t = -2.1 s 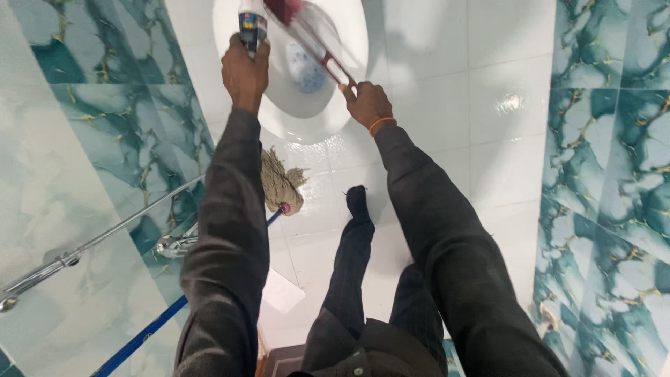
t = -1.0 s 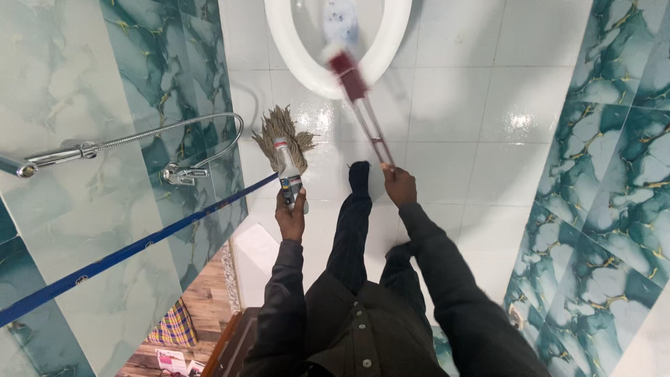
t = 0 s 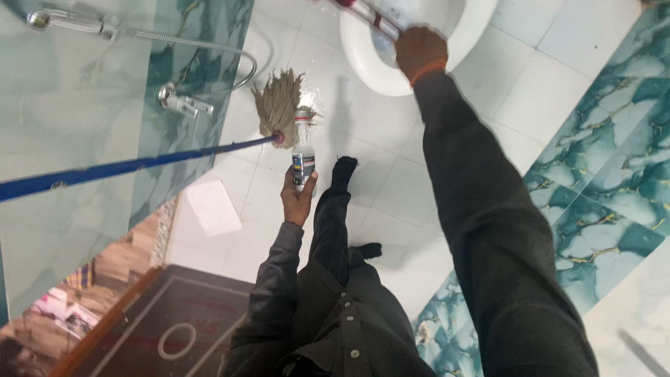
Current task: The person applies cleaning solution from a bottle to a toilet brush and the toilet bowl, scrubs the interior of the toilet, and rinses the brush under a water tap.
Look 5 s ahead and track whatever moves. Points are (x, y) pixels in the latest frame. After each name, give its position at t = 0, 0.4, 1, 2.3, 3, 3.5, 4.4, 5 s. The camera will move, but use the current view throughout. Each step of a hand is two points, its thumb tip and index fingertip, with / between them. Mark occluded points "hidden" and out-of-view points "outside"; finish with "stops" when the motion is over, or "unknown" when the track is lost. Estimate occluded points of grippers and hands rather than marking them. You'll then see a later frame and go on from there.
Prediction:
clear plastic bottle with dark label: (303, 153) (293, 157) (300, 153) (486, 331) outside outside outside outside
red toilet brush: (373, 18) (378, 89) (395, 100) (471, 348) outside outside outside outside
left hand: (314, 175)/(301, 164) (305, 176)/(293, 167) (311, 176)/(298, 165) (467, 348)/(476, 317) outside outside outside outside
right hand: (398, 40)/(407, 45) (412, 80)/(418, 81) (438, 114)/(459, 111) outside/(464, 368) outside outside outside outside

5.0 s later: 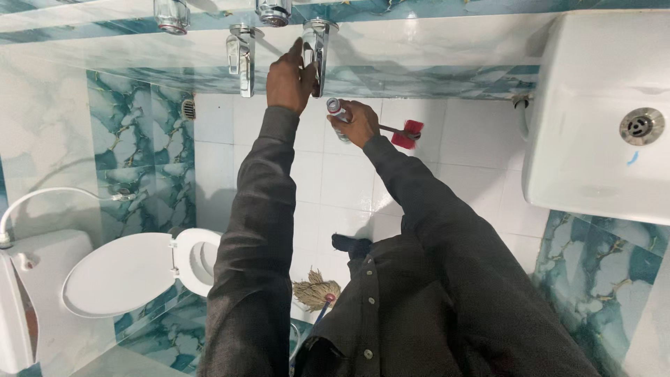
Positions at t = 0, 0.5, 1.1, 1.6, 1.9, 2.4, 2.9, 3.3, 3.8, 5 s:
clear plastic bottle with dark label: (340, 115) (331, 107) (331, 109) (328, 107) (329, 106) (327, 113) (249, 186) (197, 241) (177, 279) (207, 297)
red toilet brush: (395, 131) (389, 126) (389, 128) (390, 129) (389, 125) (385, 125) (273, 184) (177, 224) (162, 300) (203, 278)
left hand: (314, 66)/(299, 39) (320, 70)/(314, 41) (326, 68)/(321, 63) (324, 67)/(323, 63) (322, 67)/(315, 65) (301, 85)/(295, 72) (272, 187)/(258, 179) (217, 240)/(206, 235) (191, 277)/(191, 272) (214, 294)/(214, 292)
right hand: (329, 118)/(334, 106) (321, 113)/(327, 101) (323, 115)/(328, 102) (324, 116)/(329, 106) (325, 116)/(332, 107) (324, 121)/(333, 114) (241, 193)/(235, 175) (164, 176)/(177, 185) (167, 248)/(169, 262) (226, 276)/(231, 264)

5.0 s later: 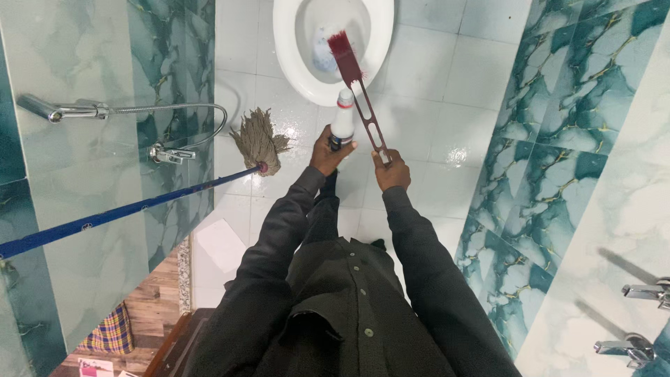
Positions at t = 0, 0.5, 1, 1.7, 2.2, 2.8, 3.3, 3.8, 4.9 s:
clear plastic bottle with dark label: (342, 121) (319, 111) (313, 111) (307, 115) (292, 104) (271, 46) (269, 18) (289, 59) (311, 118)
red toilet brush: (359, 96) (351, 118) (360, 121) (348, 121) (318, 104) (315, 56) (318, 41) (359, 26) (401, 45)
left hand: (356, 145)/(347, 129) (323, 134)/(305, 119) (311, 132)/(298, 119) (305, 132)/(293, 120) (296, 119)/(280, 109) (274, 67)/(258, 58) (274, 30)/(259, 32) (298, 80)/(288, 75) (319, 130)/(307, 120)
right hand: (374, 155)/(384, 154) (370, 168)/(379, 177) (378, 168)/(388, 178) (362, 170)/(370, 179) (341, 145)/(350, 154) (342, 104)/(355, 113) (347, 80)/(359, 87) (371, 69)/(382, 84) (395, 86)/(397, 109)

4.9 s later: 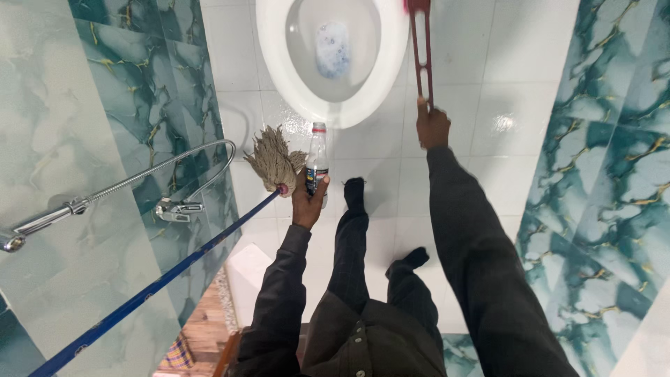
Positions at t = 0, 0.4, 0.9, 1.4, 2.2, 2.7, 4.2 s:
clear plastic bottle with dark label: (316, 162) (326, 161) (316, 170) (326, 176) (329, 190) (369, 231) outside
red toilet brush: (421, 44) (402, 78) (411, 55) (380, 127) (370, 126) (501, 189) outside
left hand: (327, 179)/(312, 164) (335, 184)/(321, 170) (328, 189)/(314, 175) (335, 197)/(320, 180) (340, 215)/(323, 197) (381, 255)/(358, 231) outside
right hand: (418, 98)/(423, 123) (403, 148)/(402, 150) (409, 100)/(407, 130) (380, 183)/(377, 204) (372, 186)/(374, 195) (472, 260)/(472, 273) outside

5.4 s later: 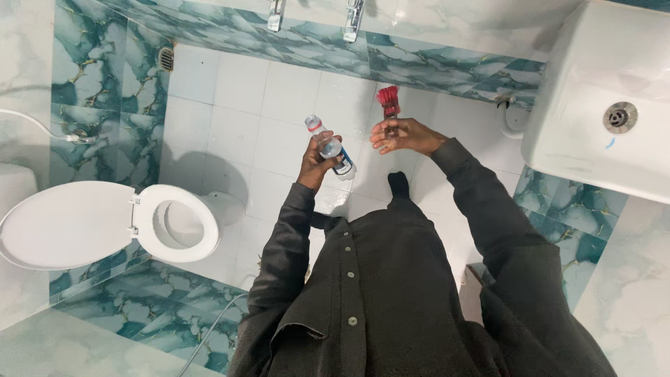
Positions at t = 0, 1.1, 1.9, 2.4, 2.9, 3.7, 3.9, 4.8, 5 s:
clear plastic bottle with dark label: (331, 148) (364, 101) (356, 63) (351, 61) (350, 67) (352, 59) (326, 82) (170, 236) (163, 260)
red toilet brush: (390, 113) (388, 113) (402, 99) (398, 97) (393, 98) (394, 93) (375, 92) (190, 201) (166, 226)
chrome tap lever: (355, 13) (355, 13) outside outside outside outside outside stops
left hand: (338, 161)/(330, 134) (368, 119)/(358, 87) (360, 20)/outside (368, 10)/outside (378, 5)/outside (360, 5)/outside (316, 101)/(293, 69) (188, 232)/(180, 233) (178, 254)/(170, 257)
right hand: (386, 133)/(377, 132) (357, 103)/(360, 91) (347, 69)/(352, 56) (343, 66)/(347, 56) (342, 72)/(346, 60) (344, 63)/(349, 56) (321, 92)/(321, 78) (155, 198)/(190, 191) (146, 214)/(168, 206)

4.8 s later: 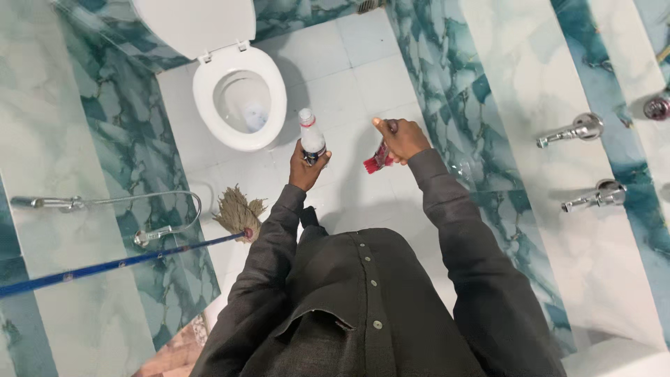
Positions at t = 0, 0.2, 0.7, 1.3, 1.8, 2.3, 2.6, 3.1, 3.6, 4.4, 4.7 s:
clear plastic bottle with dark label: (311, 137) (276, 139) (229, 167) (214, 191) (208, 165) (220, 150) (227, 140) (238, 139) (238, 144) (251, 131) (256, 115)
red toilet brush: (383, 152) (334, 135) (257, 115) (275, 142) (282, 150) (286, 143) (283, 145) (286, 149) (283, 151) (296, 138) (301, 127)
left hand: (329, 154)/(316, 143) (294, 152)/(281, 143) (249, 174)/(239, 173) (234, 195)/(220, 193) (225, 178)/(206, 171) (232, 170)/(210, 154) (236, 160)/(216, 141) (243, 156)/(227, 141) (244, 159)/(226, 145) (255, 145)/(241, 131) (259, 128)/(247, 115)
right hand: (374, 121)/(387, 145) (348, 117)/(351, 127) (291, 133)/(288, 132) (302, 175)/(303, 168) (309, 174)/(309, 180) (310, 170)/(321, 179) (307, 179)/(317, 181) (311, 179)/(324, 189) (309, 181)/(321, 191) (316, 169)/(330, 180) (320, 159)/(333, 169)

